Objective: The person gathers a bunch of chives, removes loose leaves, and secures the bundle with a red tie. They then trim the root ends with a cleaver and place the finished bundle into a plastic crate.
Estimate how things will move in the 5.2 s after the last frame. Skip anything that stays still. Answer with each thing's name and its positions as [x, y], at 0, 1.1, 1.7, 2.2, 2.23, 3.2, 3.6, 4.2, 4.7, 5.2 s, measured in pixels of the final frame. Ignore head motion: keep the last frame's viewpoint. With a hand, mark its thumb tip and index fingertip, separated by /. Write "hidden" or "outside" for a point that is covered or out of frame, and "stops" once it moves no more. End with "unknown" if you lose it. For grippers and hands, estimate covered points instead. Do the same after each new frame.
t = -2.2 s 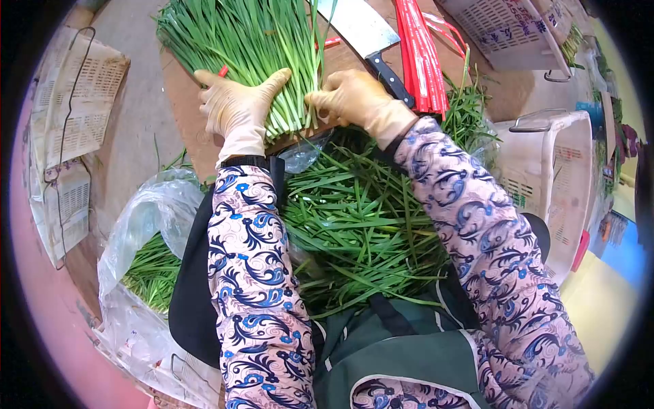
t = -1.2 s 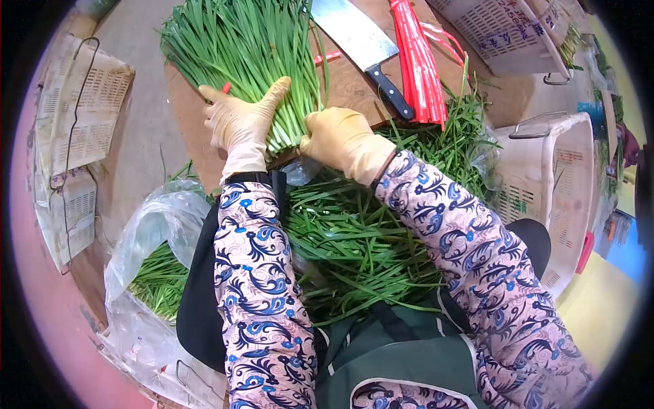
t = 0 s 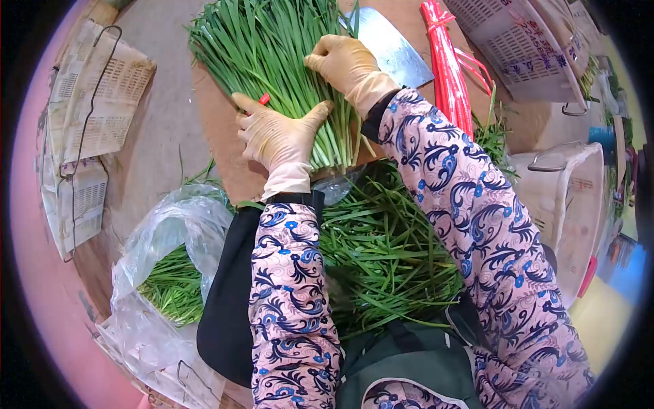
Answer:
bunch of green chives: [286, 72] [293, 65] [293, 62] [295, 66] [295, 67] [300, 75] [300, 80] [298, 85] [301, 84] [282, 45]
red tie strip: [265, 99] [265, 99] [366, 77] stops
right hand: [305, 59]/[318, 55] [440, 288]/[432, 275] [382, 88]/[380, 80] [370, 81]/[367, 73] [369, 81]/[366, 73] [359, 71]/[369, 66] [368, 107]/[377, 106] [334, 181]/[326, 194] [333, 176]/[332, 197] [323, 114]/[330, 107]

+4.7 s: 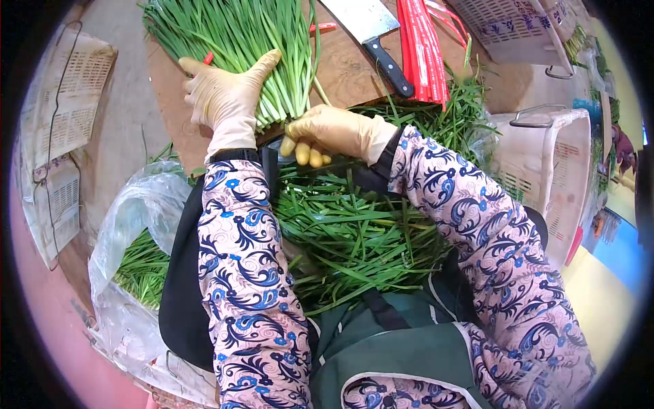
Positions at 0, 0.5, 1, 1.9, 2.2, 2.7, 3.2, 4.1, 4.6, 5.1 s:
bunch of green chives: [248, 39] [230, 3] [225, 11] [226, 8] [221, 9] [220, 9] [218, 8] [240, 27] [242, 27] outside
red tie strip: [322, 27] [322, 27] [322, 27] [291, 33] [285, 15] [293, 47] [203, 51] [291, 15] [282, 36] outside
left hand: [276, 61]/[186, 66] [247, 56]/[180, 63] [242, 63]/[191, 62] [270, 62]/[174, 62] [270, 63]/[174, 62] [274, 62]/[175, 62] [274, 58]/[178, 63] [223, 47]/[228, 55] [245, 28]/[245, 42] outside
right hand: [287, 132]/[287, 156] [275, 68]/[284, 61] [251, 69]/[254, 66] [304, 37]/[309, 25] [291, 14]/[295, 22] [301, 39]/[302, 53] [269, 32]/[281, 30] [246, 32]/[259, 44] [251, 67]/[264, 48] unknown

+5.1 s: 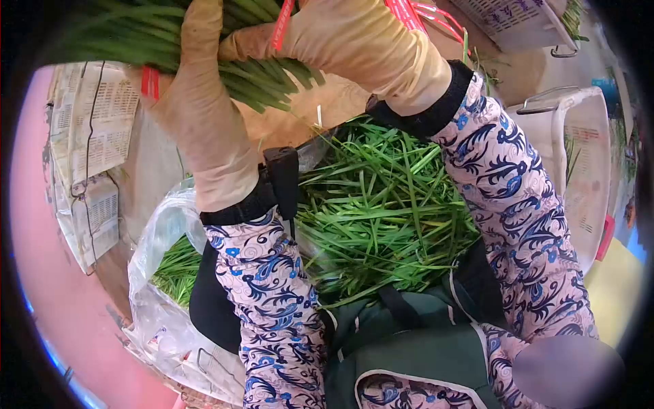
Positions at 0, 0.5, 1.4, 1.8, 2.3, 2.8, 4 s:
bunch of green chives: [174, 36] [185, 39] [276, 49] [274, 55] [278, 62] [280, 59] [280, 54]
red tie strip: [282, 26] [277, 63] [288, 53] [282, 55] [321, 78] [322, 75] [324, 81]
left hand: [216, 8]/outside [243, 59]/[215, 42] [312, 95]/[247, 64] [308, 91]/[243, 76] [311, 87]/[245, 77] [314, 87]/[248, 78] [310, 89]/[242, 77]
right hand: [224, 40]/outside [239, 59]/[233, 31] [275, 92]/[290, 84] [262, 84]/[288, 80] [299, 134]/[302, 124] [287, 140]/[299, 121] [324, 79]/[348, 81]

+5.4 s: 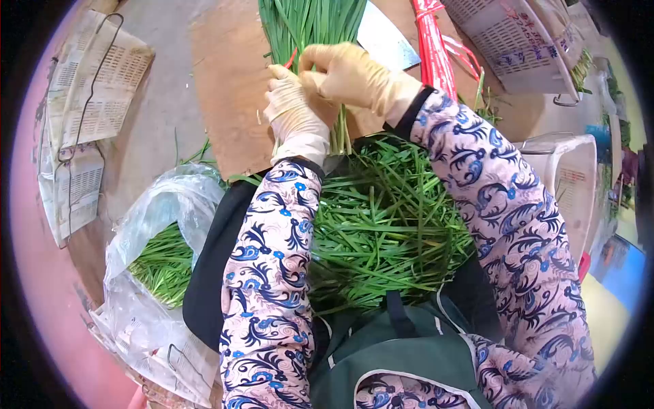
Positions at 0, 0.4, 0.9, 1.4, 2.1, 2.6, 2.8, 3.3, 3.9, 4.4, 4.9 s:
bunch of green chives: [312, 41] [317, 13] [306, 38] [313, 30] [313, 53] [285, 48] [281, 44] [277, 77] [300, 73] [335, 60] [348, 53]
red tie strip: [293, 59] [323, 84] [283, 58] [288, 78] [305, 76] [258, 69] [255, 70] [268, 79] [287, 83] [310, 84] [317, 98]
left hand: [329, 92]/[278, 73] [329, 85]/[273, 54] [301, 78]/[274, 49] [297, 90]/[292, 73] [309, 87]/[307, 83] [253, 65]/[248, 64] [247, 65]/[243, 67] [257, 70]/[250, 72] [277, 68]/[269, 69] [310, 74]/[304, 70] [320, 83]/[316, 80]
right hand: [304, 76]/[307, 71] [288, 51]/[305, 48] [292, 61]/[307, 71] [277, 65]/[292, 63] [314, 77]/[323, 88] [260, 68]/[274, 70] [256, 67]/[269, 67] [282, 85]/[291, 83] [297, 92]/[303, 88] [319, 115]/[315, 108] [314, 109]/[312, 112]

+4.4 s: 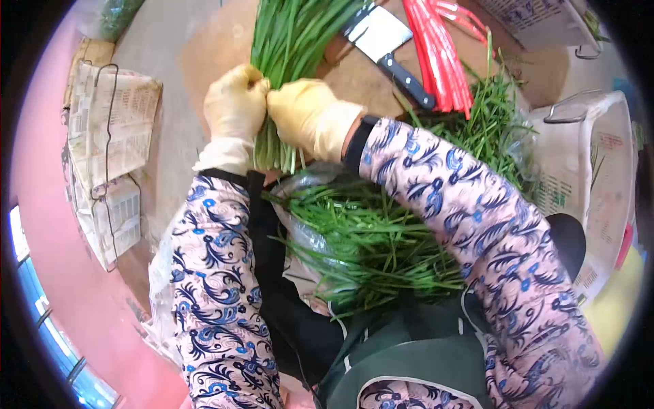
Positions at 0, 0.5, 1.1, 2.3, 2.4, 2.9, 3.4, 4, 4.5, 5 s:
bunch of green chives: [288, 56] [301, 44] [291, 62] [278, 81] [280, 81] [274, 84] [289, 104] [285, 82] [276, 96] [283, 65]
red tie strip: [268, 92] [279, 104] [281, 107] [265, 118] [265, 118] [258, 104] [282, 120] [292, 119] [287, 124] [297, 116]
left hand: [265, 81]/[259, 79] [277, 87]/[273, 85] [277, 92]/[274, 85] [262, 119]/[268, 85] [261, 124]/[269, 92] [258, 112]/[262, 95] [285, 121]/[299, 88] [278, 108]/[284, 70] [275, 129]/[262, 87] [286, 123]/[291, 102]
right hand: [285, 122]/[283, 114] [277, 118]/[282, 119] [273, 119]/[272, 126] [277, 98]/[264, 119] [275, 100]/[263, 120] [273, 103]/[268, 128] [282, 134]/[296, 133] [289, 106]/[295, 89] [277, 104]/[280, 94] [285, 93]/[287, 89]

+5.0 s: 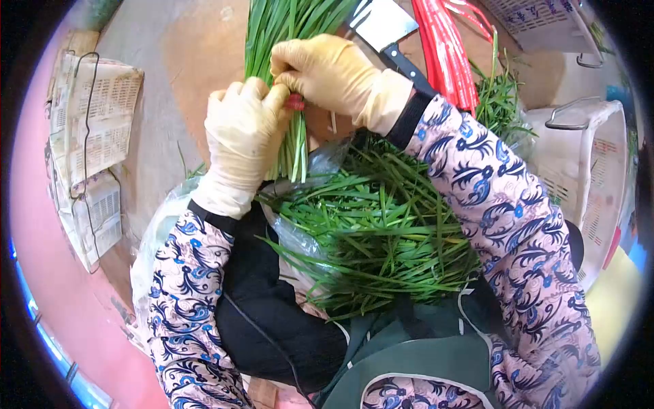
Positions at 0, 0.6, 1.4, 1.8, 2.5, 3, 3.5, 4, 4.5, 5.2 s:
bunch of green chives: [281, 46] [285, 66] [294, 64] [354, 85] [534, 320] [540, 394] [564, 234] hidden hidden hidden
red tie strip: [293, 103] [278, 105] [290, 80] [344, 77] [527, 292] [555, 330] [561, 227] [580, 346] hidden hidden
left hand: [279, 111]/[288, 86] [268, 95]/[265, 89] [290, 105]/[290, 109] [315, 92]/[351, 96] [510, 393]/[554, 185] outside/[588, 297] [485, 306]/[549, 176] [522, 374]/[519, 329] unknown
right hand: [281, 77]/[284, 72] [285, 118]/[294, 109] [296, 100]/[309, 109] [369, 173]/[339, 145] unknown

